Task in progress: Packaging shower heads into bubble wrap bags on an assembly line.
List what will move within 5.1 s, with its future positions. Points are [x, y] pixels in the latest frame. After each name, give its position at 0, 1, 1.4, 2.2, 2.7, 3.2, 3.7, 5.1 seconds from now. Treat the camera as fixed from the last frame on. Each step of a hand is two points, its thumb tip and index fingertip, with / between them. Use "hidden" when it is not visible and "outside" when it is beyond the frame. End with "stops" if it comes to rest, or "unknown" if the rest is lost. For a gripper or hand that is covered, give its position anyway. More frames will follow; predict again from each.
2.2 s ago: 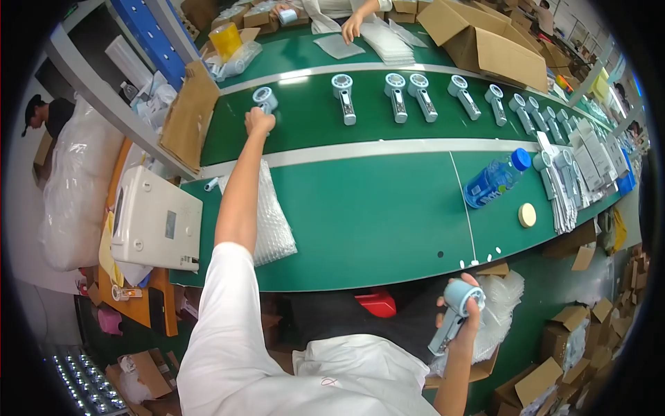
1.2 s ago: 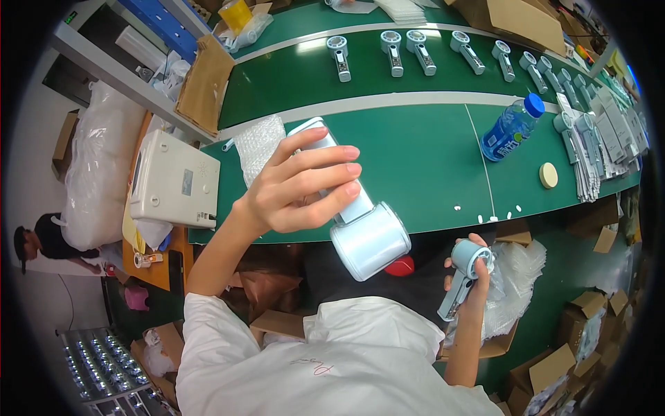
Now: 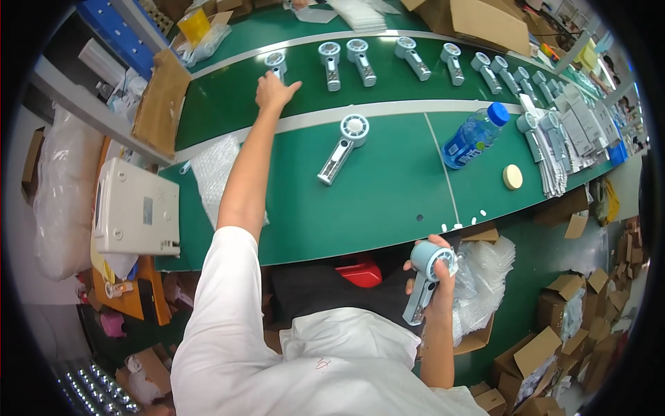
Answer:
light blue handheld fan: [427, 277] [424, 284] [423, 287] [408, 265] [364, 285] [361, 303] [362, 307] [354, 336]
light blue handheld fan: [275, 67] [256, 232] [275, 213] [299, 141] [303, 150] stops
white wiping cloth: hidden hidden hidden [428, 276] [381, 278] [372, 270] [366, 271] [354, 302]
left hand: [295, 85]/[272, 80] [244, 251]/[303, 237] [240, 237]/[295, 231] [297, 160]/[284, 142] [365, 291]/[358, 250] [338, 282]/[371, 264] [343, 296]/[373, 271] [370, 322]/[373, 270]
right hand: [437, 261]/[436, 233] [431, 271]/[428, 245] [428, 272]/[426, 248] [391, 277]/[414, 236] [357, 285]/[386, 226] [355, 297]/[362, 242] [367, 282]/[359, 244] [358, 306]/[350, 263]

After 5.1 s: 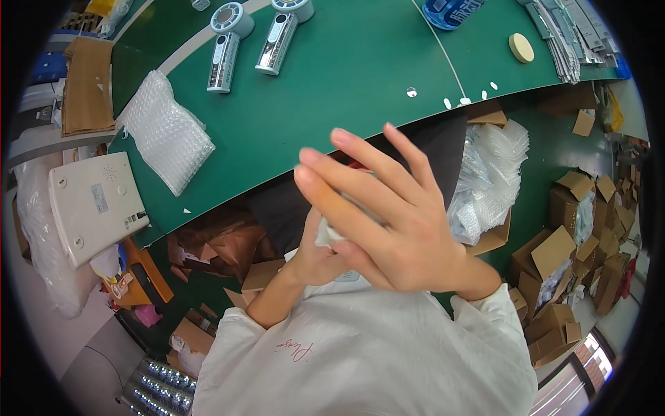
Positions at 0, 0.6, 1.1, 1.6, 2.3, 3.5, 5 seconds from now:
light blue handheld fan: [348, 272] [343, 241] [353, 231] [359, 215] [354, 217] [345, 231] [362, 229]
white wiping cloth: [327, 233] [318, 167] [333, 151] [345, 168] [380, 149] [351, 194] [395, 187]
left hand: [366, 248]/[357, 172] [372, 218]/[362, 166] [382, 210]/[362, 149] [371, 250]/[370, 187] [369, 261]/[366, 185] [372, 232]/[354, 162] [348, 202]/[370, 182]
right hand: [335, 238]/[309, 172] [334, 171]/[312, 126] [347, 171]/[337, 135] [365, 152]/[310, 167] [398, 116]/[325, 119] [374, 203]/[325, 146] [381, 174]/[345, 158]

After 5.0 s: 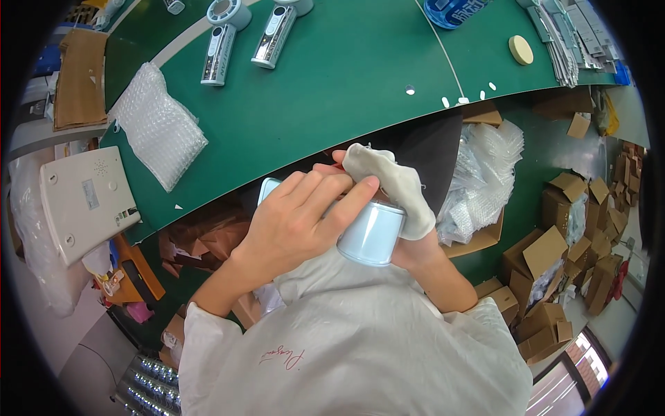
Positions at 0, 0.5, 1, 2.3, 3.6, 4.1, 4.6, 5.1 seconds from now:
light blue handheld fan: [359, 227] [353, 207] [321, 164] [381, 147] [368, 148] [359, 153] [374, 139] [395, 10]
light blue handheld fan: hidden [155, 10] [155, 10] [155, 10] [155, 10] [155, 10] [155, 10] [112, 43]
white wiping cloth: [393, 185] [397, 136] [438, 51] stops
left hand: [345, 198]/[369, 179] [341, 229]/[349, 175] [351, 200]/[333, 141] [204, 224]/[202, 232] [169, 230]/[169, 232] [147, 228]/[144, 229] [112, 59]/[102, 57] [124, 47]/[114, 55]
right hand: [380, 172]/[343, 154] [408, 131]/[397, 102] [448, 77]/[450, 28] [367, 176]/[368, 137] [361, 179]/[362, 146] [353, 180]/[355, 149] [371, 173]/[372, 144] [391, 49]/[410, 23]

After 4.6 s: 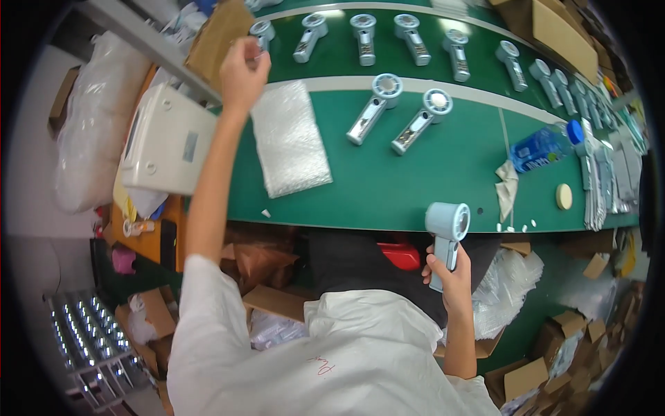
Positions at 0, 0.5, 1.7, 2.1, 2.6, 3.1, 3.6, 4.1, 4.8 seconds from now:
light blue handheld fan: [446, 237] [484, 150] [489, 133] stops
light blue handheld fan: [262, 34] [250, 31] [460, 153] [460, 163] stops
light blue handheld fan: [364, 37] [364, 37] [323, 36] [389, 128] [417, 213] [402, 198] [404, 206] [366, 215] [371, 166]
stack of bubble wrap bags: [290, 138] [290, 138] [290, 138] [290, 138] [276, 135] [276, 132] [284, 135] [298, 148] [283, 165]
left hand: [267, 58]/[259, 48] [258, 47]/[245, 47] [336, 52]/[317, 44] [377, 164]/[371, 128] [293, 187]/[295, 175] [278, 168]/[281, 160] [273, 125]/[278, 98] [281, 137]/[269, 109] [318, 175]/[309, 173]
right hand: [431, 260]/[436, 239] [472, 173]/[491, 157] [446, 165]/[473, 148] [403, 188]/[422, 158] [396, 234]/[406, 208] [398, 229]/[404, 198] [401, 235]/[407, 204] [371, 250]/[371, 216] [368, 198]/[373, 169]

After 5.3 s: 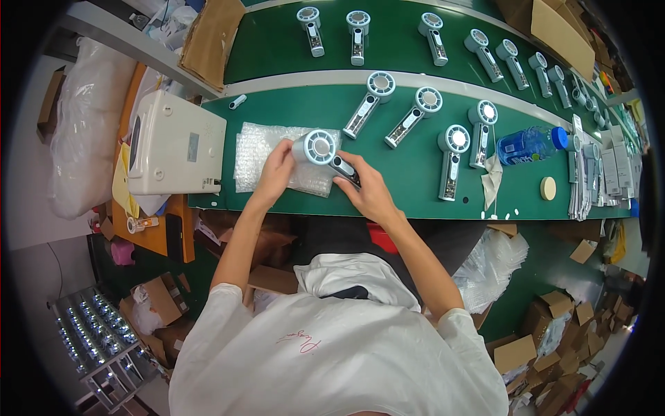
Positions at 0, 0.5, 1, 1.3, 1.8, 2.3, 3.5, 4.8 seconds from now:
light blue handheld fan: [325, 155] [287, 138] [307, 94] [389, 156] [536, 193] stops
light blue handheld fan: [311, 29] [311, 29] [311, 29] [311, 29] [311, 29] [307, 62] [420, 204] [350, 178]
bubble wrap bag: [291, 161] [265, 129] [301, 88] [386, 152] [537, 191] stops
left hand: [297, 155]/[300, 155] [295, 144]/[298, 145] [283, 53]/[290, 59] [386, 229]/[392, 226] [287, 46]/[263, 43] [299, 96]/[304, 103] [299, 163]/[291, 162] [296, 167]/[294, 161]
right hand: [340, 182]/[339, 154] [318, 165]/[315, 138] [398, 120]/[363, 88] [387, 192]/[389, 142] [522, 210]/[540, 195] [472, 228]/[481, 213] [401, 221]/[434, 204] [363, 216]/[364, 184]

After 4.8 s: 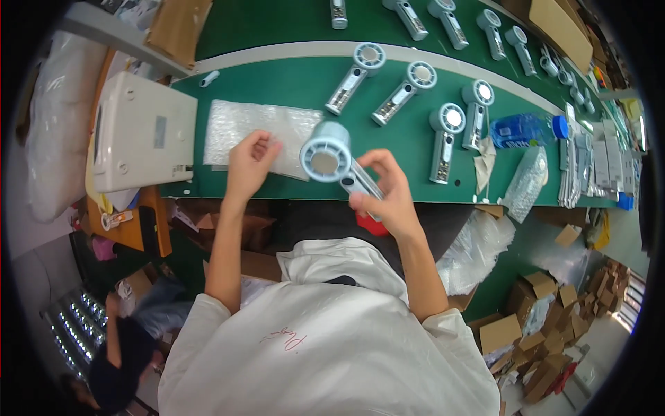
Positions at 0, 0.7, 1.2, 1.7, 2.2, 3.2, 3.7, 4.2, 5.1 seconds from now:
light blue handheld fan: [337, 161] [298, 149] [336, 136] [308, 154] [291, 143] [330, 120] [303, 163] [296, 151] [328, 151]
bubble wrap bag: [266, 137] [268, 131] [271, 123] [263, 121] [276, 131] [272, 136] [277, 125] [275, 130] [279, 137]
left hand: [274, 148]/[273, 141] [263, 132]/[259, 131] [282, 151]/[282, 140] [285, 156]/[279, 147] [255, 141]/[260, 149] [263, 141]/[265, 134] [270, 144]/[271, 142] [266, 138]/[266, 144] [281, 154]/[274, 141]
right hand: [350, 201]/[350, 165] [322, 158]/[318, 144] [358, 145]/[345, 134] [325, 177]/[324, 149] [316, 168]/[313, 142] [339, 160]/[343, 133] [320, 184]/[322, 160] [322, 175]/[321, 150] [339, 175]/[344, 150]

